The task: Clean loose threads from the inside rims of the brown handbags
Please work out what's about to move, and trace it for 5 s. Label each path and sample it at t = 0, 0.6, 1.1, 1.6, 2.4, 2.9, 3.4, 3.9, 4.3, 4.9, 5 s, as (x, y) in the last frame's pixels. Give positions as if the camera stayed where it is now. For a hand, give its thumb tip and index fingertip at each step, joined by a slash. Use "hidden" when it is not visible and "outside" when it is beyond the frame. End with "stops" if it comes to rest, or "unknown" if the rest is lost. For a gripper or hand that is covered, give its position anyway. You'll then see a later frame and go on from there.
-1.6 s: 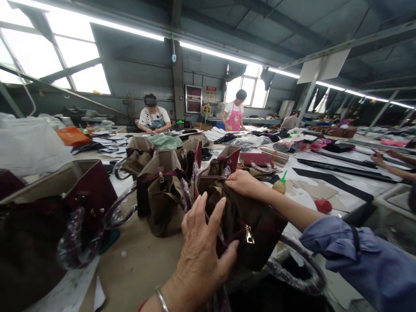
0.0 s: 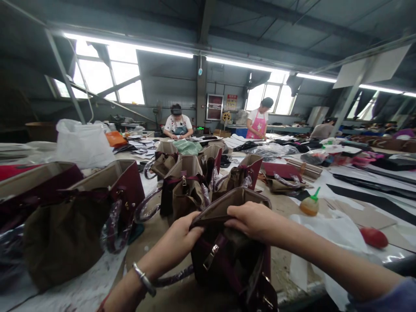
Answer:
burgundy handbag with brown lining: (233, 251) (229, 241) (230, 241) (232, 240) (234, 240) (234, 241) (236, 242) stops
left hand: (205, 226)/(212, 223) (200, 213)/(203, 204) (201, 213)/(203, 205) (201, 211)/(203, 204) (202, 212)/(203, 204) (205, 212)/(207, 206) (206, 213)/(208, 204) (208, 213)/(209, 204) (209, 211)/(210, 204) (211, 212)/(211, 207) (211, 212)/(211, 207)
right hand: (228, 224)/(232, 225) (219, 206)/(223, 213) (218, 202)/(223, 211) (216, 201)/(221, 210) (217, 200)/(221, 209) (218, 200)/(223, 210) (219, 201)/(223, 210) (218, 201)/(223, 210) (220, 202)/(225, 210) (235, 198)/(238, 200) (235, 197)/(238, 200)

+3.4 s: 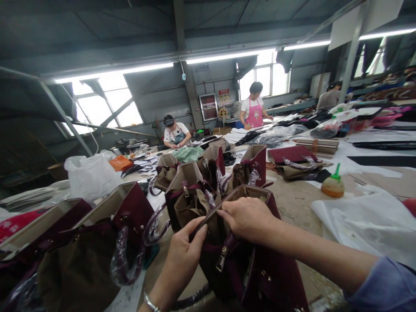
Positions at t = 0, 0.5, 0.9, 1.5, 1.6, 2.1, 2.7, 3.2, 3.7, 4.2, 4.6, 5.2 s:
burgundy handbag with brown lining: (248, 255) (248, 254) (248, 256) (252, 256) (251, 255) (250, 255) (248, 253) (244, 252) (241, 244) (241, 250) stops
left hand: (208, 227)/(211, 215) (211, 226)/(212, 215) (212, 224)/(213, 214) (213, 224)/(215, 217) (214, 225)/(215, 218) (215, 226)/(216, 215) (216, 224)/(219, 212) (213, 222)/(217, 215) (219, 215)/(223, 214) (224, 211)/(226, 213) (224, 211)/(225, 216) (226, 214)/(226, 218)
right hand: (221, 210)/(230, 218) (220, 210)/(229, 218) (222, 211)/(231, 217) (239, 201)/(243, 203) (239, 201)/(243, 203) (237, 201)/(243, 202) (237, 199)/(233, 189) (231, 197)/(231, 198) (229, 196)/(228, 195) (228, 197)/(225, 192) (230, 197)/(225, 189) (230, 198)/(227, 194)

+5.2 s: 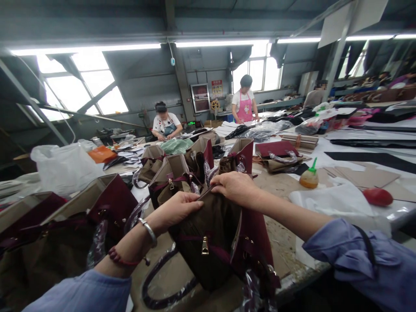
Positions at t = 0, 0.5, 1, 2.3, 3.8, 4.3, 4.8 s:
burgundy handbag with brown lining: (221, 239) (224, 240) (226, 240) (226, 239) (232, 253) (232, 246) (251, 247)
left hand: (209, 205)/(209, 209) (218, 200)/(219, 203) (219, 200)/(224, 198) (227, 203)/(231, 194) (227, 199)/(236, 193) (232, 194)/(234, 195) (231, 189)/(235, 192)
right hand: (214, 189)/(212, 185) (216, 189)/(215, 187) (230, 184)/(230, 179) (229, 184)/(229, 183) (240, 189)/(242, 187) (240, 186)/(242, 185) (252, 187)/(254, 184)

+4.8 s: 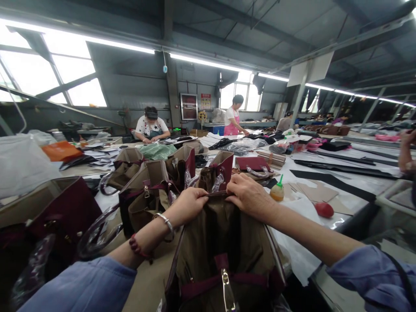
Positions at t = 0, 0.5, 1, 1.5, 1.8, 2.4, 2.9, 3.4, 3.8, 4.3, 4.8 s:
burgundy handbag with brown lining: (222, 258) (229, 254) (230, 248) (228, 245) (221, 250) (220, 254) (217, 254) (214, 249) (215, 249) (227, 248) (226, 242)
right hand: (228, 199)/(230, 195) (233, 199)/(233, 193) (233, 197)/(232, 200) (230, 200)/(228, 190) (226, 205)/(225, 192) (223, 199)/(221, 189) (223, 196)/(222, 191) (220, 196)/(216, 194) (221, 194)/(216, 194) (228, 196)/(225, 194) (229, 193)/(226, 196)

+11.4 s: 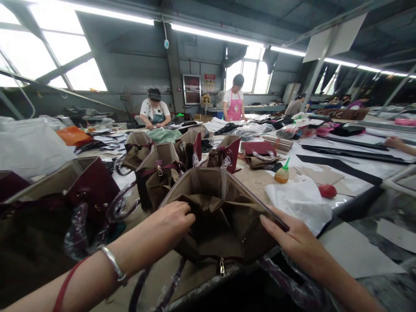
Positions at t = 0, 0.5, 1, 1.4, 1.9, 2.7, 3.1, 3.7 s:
burgundy handbag with brown lining: (221, 225) (232, 227) (231, 229) (231, 236) (231, 246) (236, 245) (230, 240) (227, 242)
right hand: (263, 217)/(253, 203) (276, 224)/(262, 209) (280, 225)/(264, 211) (293, 232)/(273, 215) (280, 229)/(264, 215) (281, 220)/(268, 220) (278, 219)/(267, 220) (268, 217)/(260, 221)

